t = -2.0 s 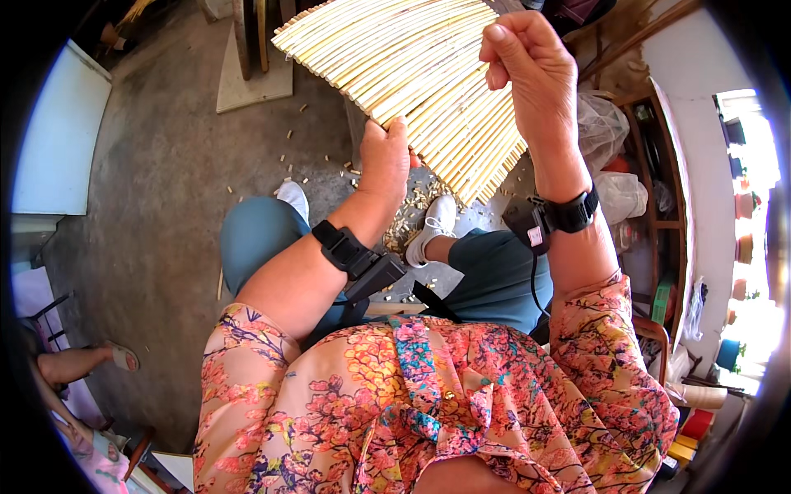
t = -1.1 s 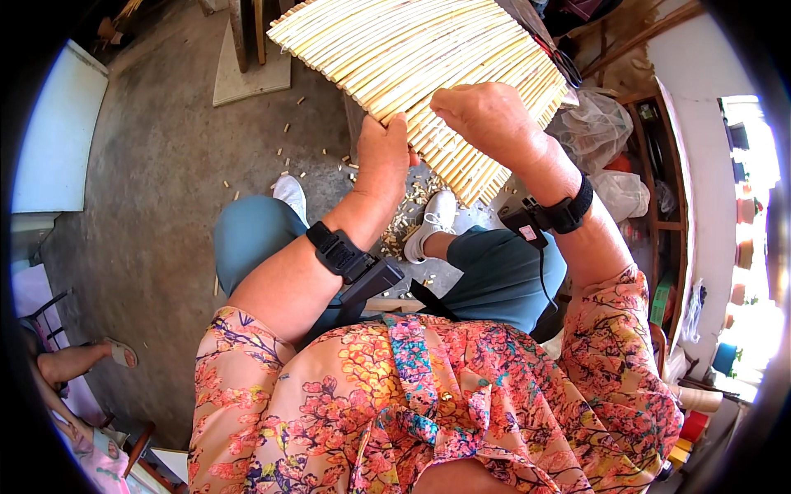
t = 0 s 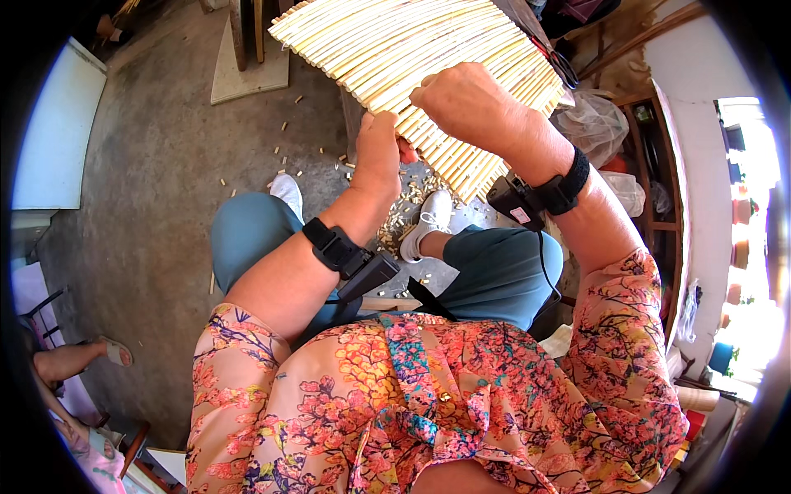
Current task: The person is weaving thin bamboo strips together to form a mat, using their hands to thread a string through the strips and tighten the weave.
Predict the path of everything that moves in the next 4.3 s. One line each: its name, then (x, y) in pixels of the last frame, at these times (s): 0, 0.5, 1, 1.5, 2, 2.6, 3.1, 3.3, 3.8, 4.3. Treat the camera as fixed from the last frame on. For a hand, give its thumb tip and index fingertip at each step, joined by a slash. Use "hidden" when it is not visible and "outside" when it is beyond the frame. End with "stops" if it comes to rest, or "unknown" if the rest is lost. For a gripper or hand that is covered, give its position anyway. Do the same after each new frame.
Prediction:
left hand: (396, 112)/(405, 114) (399, 123)/(409, 116) (399, 124)/(408, 118) (400, 122)/(407, 117) (402, 121)/(411, 117) (401, 123)/(406, 116) (403, 125)/(407, 117) (403, 123)/(407, 117) (402, 125)/(404, 120) (415, 144)/(419, 138)
right hand: (437, 102)/(437, 100) (436, 104)/(441, 103) (440, 100)/(440, 98) (433, 105)/(435, 102) (434, 105)/(436, 101) (434, 108)/(437, 110) (428, 107)/(430, 106) (428, 108)/(428, 106) (427, 109)/(427, 108) (445, 129)/(444, 128)

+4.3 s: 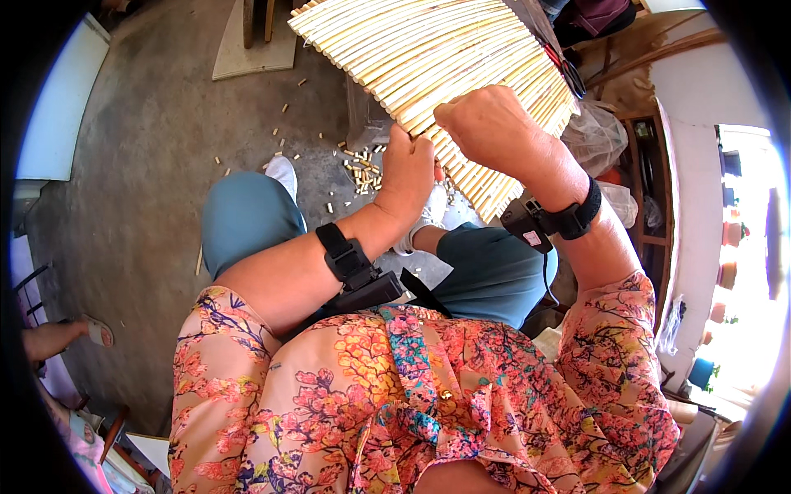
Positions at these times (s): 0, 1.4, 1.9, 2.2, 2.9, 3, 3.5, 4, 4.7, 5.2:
bamboo strip mat: (435, 74) (436, 67) (447, 52) (437, 64) (425, 50) (426, 36) outside (668, 125) (571, 92) (500, 115)
left hand: (426, 137)/(429, 131) (423, 134)/(428, 125) (401, 115)/(411, 102) (365, 74)/(377, 78) (317, 53)/(334, 47) (317, 34)/(334, 29) outside (717, 151)/(720, 120) (495, 157)/(540, 131) (438, 177)/(474, 158)
right hand: (458, 126)/(457, 124) (447, 130)/(450, 126) (442, 122)/(447, 88) (509, 135)/(528, 107) (458, 139)/(480, 113) (449, 137)/(480, 107) (485, 63)/(506, 51) (692, 167)/(635, 65) (549, 102)/(517, 73) (440, 176)/(440, 144)

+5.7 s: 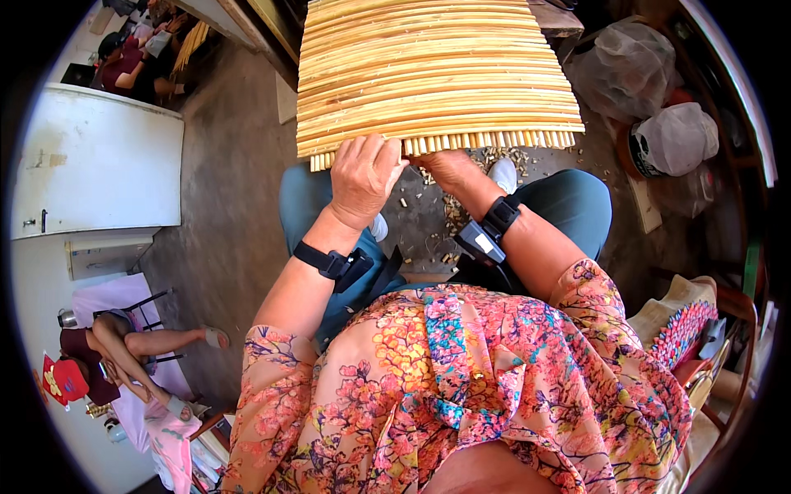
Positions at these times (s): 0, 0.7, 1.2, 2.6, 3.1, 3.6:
bamboo strip mat: (430, 72) (437, 73) (450, 67) (454, 65) (454, 65) (456, 58)
left hand: (400, 162)/(396, 142) (378, 141)/(402, 113) (384, 136)/(407, 110) (421, 138)/(422, 111) (420, 140)/(421, 113) (414, 134)/(420, 104)
right hand: (402, 146)/(401, 129) (417, 141)/(412, 128) (424, 136)/(417, 147) (428, 138)/(425, 148) (429, 136)/(428, 145) (433, 131)/(429, 136)

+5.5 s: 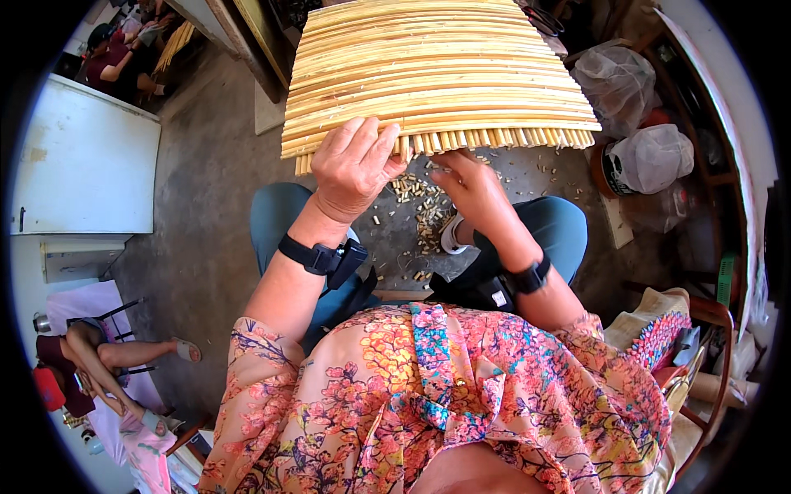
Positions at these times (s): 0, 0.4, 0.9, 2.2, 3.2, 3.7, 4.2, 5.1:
bamboo strip mat: (430, 74) (416, 64) (400, 65) (402, 66) (394, 61) (397, 61) (372, 73) (312, 66)
left hand: (400, 146)/(395, 125) (398, 147)/(393, 124) (408, 154)/(395, 117) (410, 140)/(393, 98) (414, 142)/(402, 99) (413, 143)/(401, 100) (354, 152)/(334, 126) (310, 112)/(293, 87)
right hand: (435, 167)/(437, 156) (412, 122)/(413, 108) (407, 114)/(411, 110) (402, 106)/(407, 101) (384, 55)/(389, 53) (382, 36)/(386, 39) (359, 17)/(366, 26) (341, 30)/(340, 43)

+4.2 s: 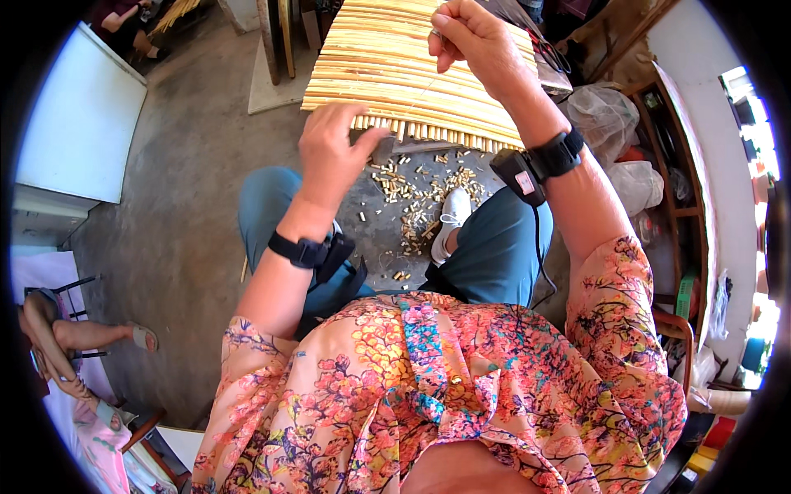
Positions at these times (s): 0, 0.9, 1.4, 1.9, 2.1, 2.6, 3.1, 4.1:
bamboo strip mat: (418, 72) (367, 50) (425, 94) (437, 170) (420, 170) (396, 156) (398, 147) (405, 159)
thin white string: hidden hidden (376, 109) (400, 179) (417, 172) (349, 142) (344, 142) (498, 204)
left hand: (383, 142)/(368, 114) (356, 93)/(339, 66) (321, 130)/(300, 75) (373, 183)/(364, 144) (375, 178)/(348, 142) (348, 186)/(318, 154) (340, 181)/(328, 143) (359, 179)/(346, 136)
right hand: (436, 19)/(439, 29) (441, 26)/(431, 37) (523, 67)/(502, 77) (464, 135)/(457, 140) (506, 149)/(504, 143) (374, 199)/(383, 195) (369, 204)/(377, 196) (578, 204)/(579, 182)

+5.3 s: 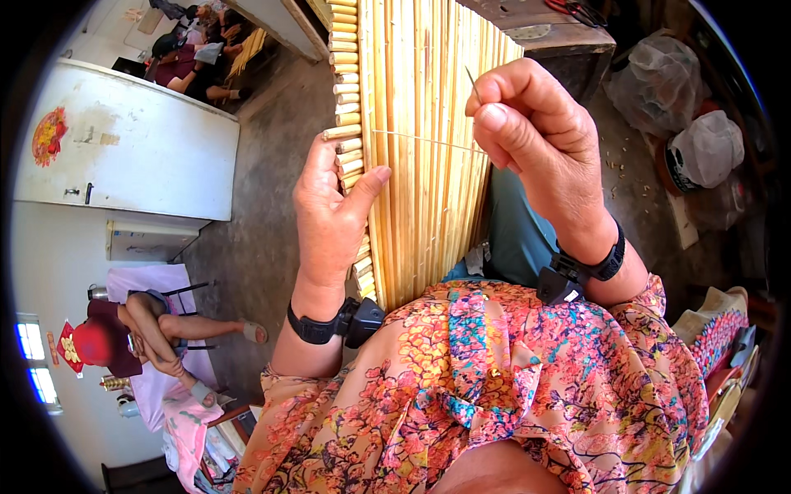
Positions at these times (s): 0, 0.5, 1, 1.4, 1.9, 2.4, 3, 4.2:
bamboo strip mat: (420, 142) (417, 143) (422, 146) (414, 148) (416, 150) (415, 150) (414, 147) (539, 117)
sewing needle: (473, 86) (475, 95) (541, 70) (427, 102) (386, 132) (384, 133) (387, 121) (633, 143)
thin white string: (426, 140) (427, 143) (434, 141) (410, 138) (391, 134) (387, 138) (392, 134) (579, 210)
left hand: (385, 163)/(365, 130) (383, 163)/(369, 131) (390, 166)/(376, 130) (380, 164)/(366, 131) (383, 164)/(369, 133) (383, 163)/(369, 132) (382, 164)/(370, 130) (536, 206)/(514, 125)
right hand: (476, 114)/(470, 114) (485, 117)/(482, 112) (543, 99)/(541, 73) (438, 113)/(430, 107) (420, 136)/(415, 133) (419, 141)/(413, 136) (420, 124)/(410, 117) (630, 155)/(624, 156)

